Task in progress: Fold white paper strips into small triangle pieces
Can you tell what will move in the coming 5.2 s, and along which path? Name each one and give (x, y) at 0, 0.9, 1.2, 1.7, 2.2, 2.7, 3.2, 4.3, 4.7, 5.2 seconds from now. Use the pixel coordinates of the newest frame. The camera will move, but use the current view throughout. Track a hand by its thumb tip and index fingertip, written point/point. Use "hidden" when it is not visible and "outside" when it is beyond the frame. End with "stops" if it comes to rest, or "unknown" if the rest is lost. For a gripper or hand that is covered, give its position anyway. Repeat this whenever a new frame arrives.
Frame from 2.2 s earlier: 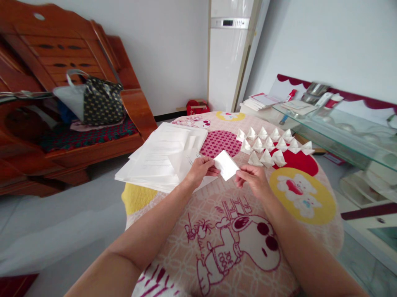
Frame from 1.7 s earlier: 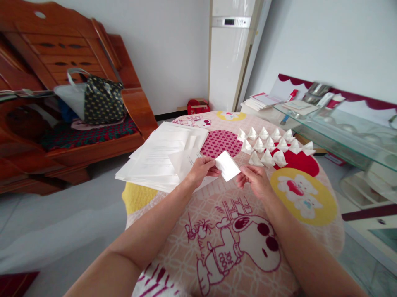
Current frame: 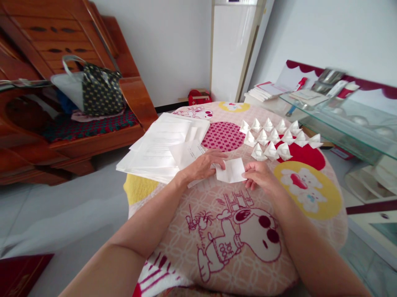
left hand: (214, 171)/(224, 172) (216, 179)/(223, 179) (218, 179)/(222, 178) (223, 171)/(221, 174) (222, 168)/(221, 170) (222, 168)/(221, 170) (222, 168)/(222, 169) (221, 167)/(219, 169) (221, 169)/(222, 167) (215, 170)/(223, 163)
right hand: (240, 176)/(243, 175) (237, 180)/(237, 187) (237, 185)/(234, 193) (236, 186)/(235, 194) (235, 186)/(235, 192) (236, 186)/(237, 194) (235, 185)/(232, 190) unknown

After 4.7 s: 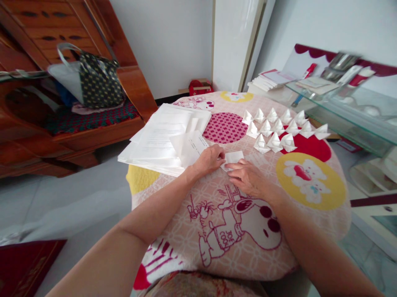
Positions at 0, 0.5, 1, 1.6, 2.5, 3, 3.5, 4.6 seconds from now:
left hand: (222, 160)/(223, 159) (216, 162)/(225, 154) (218, 159)/(224, 160) (217, 162)/(224, 162) (219, 162)/(225, 165) (217, 177)/(228, 180) (219, 178)/(226, 182) (220, 182)/(230, 182)
right hand: (231, 179)/(234, 185) (232, 178)/(234, 187) (231, 178)/(230, 182) (231, 174)/(233, 183) (245, 166)/(239, 172) (240, 166)/(238, 171) (235, 163)/(232, 169) (234, 162)/(233, 167)

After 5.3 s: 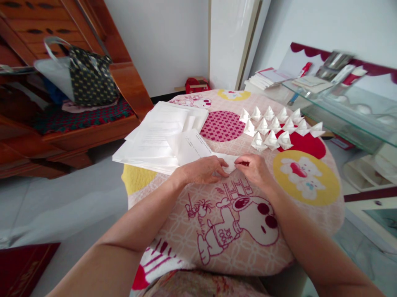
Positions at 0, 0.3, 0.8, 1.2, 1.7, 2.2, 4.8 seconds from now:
right hand: (238, 163)/(234, 166) (233, 168)/(231, 170) (246, 161)/(243, 162) (238, 161)/(234, 161) (234, 160)/(229, 159) (238, 157)/(234, 156) (238, 161)/(235, 167)

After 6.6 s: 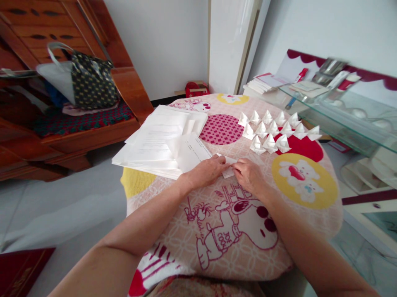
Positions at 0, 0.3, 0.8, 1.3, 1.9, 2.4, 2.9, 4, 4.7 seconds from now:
left hand: (220, 171)/(229, 168) (220, 171)/(224, 171) (215, 167)/(220, 168) (220, 157)/(222, 152) (219, 168)/(227, 160) (223, 167)/(232, 163) (226, 167)/(227, 169) (226, 166)/(220, 170) (223, 164)/(215, 167)
right hand: (236, 168)/(233, 174) (239, 170)/(237, 176) (249, 174)/(248, 181) (248, 173)/(249, 181) (244, 169)/(242, 164) (240, 168)/(241, 167) (235, 170)/(238, 175) (242, 166)/(243, 171) (249, 161)/(248, 152)

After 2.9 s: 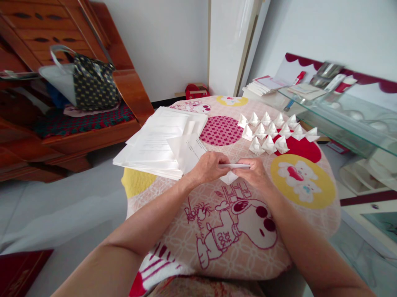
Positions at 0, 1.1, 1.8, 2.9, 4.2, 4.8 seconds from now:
left hand: (226, 168)/(227, 170) (226, 166)/(220, 170) (223, 164)/(214, 168) (217, 173)/(219, 176) (216, 168)/(215, 168) (217, 167)/(215, 169)
right hand: (234, 171)/(237, 175) (242, 167)/(243, 171) (248, 162)/(247, 153) (238, 176)/(236, 183) (239, 170)/(238, 174) (240, 170)/(239, 174)

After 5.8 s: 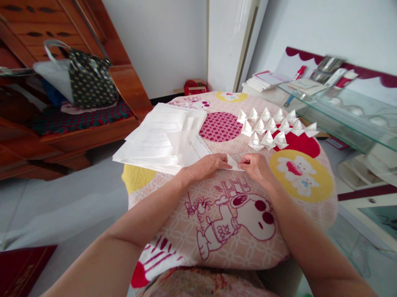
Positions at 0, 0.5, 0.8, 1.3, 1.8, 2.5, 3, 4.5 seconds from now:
left hand: (219, 167)/(230, 172) (219, 167)/(230, 173) (218, 167)/(228, 174) (221, 167)/(227, 172) (223, 166)/(227, 165) (207, 165)/(223, 164) (222, 161)/(229, 153) (232, 157)/(228, 156)
right hand: (241, 165)/(241, 168) (236, 166)/(232, 168) (234, 168)/(231, 169) (250, 165)/(248, 167) (234, 167)/(231, 169) (233, 166)/(231, 161) (235, 163)/(237, 165) (233, 157)/(232, 163)

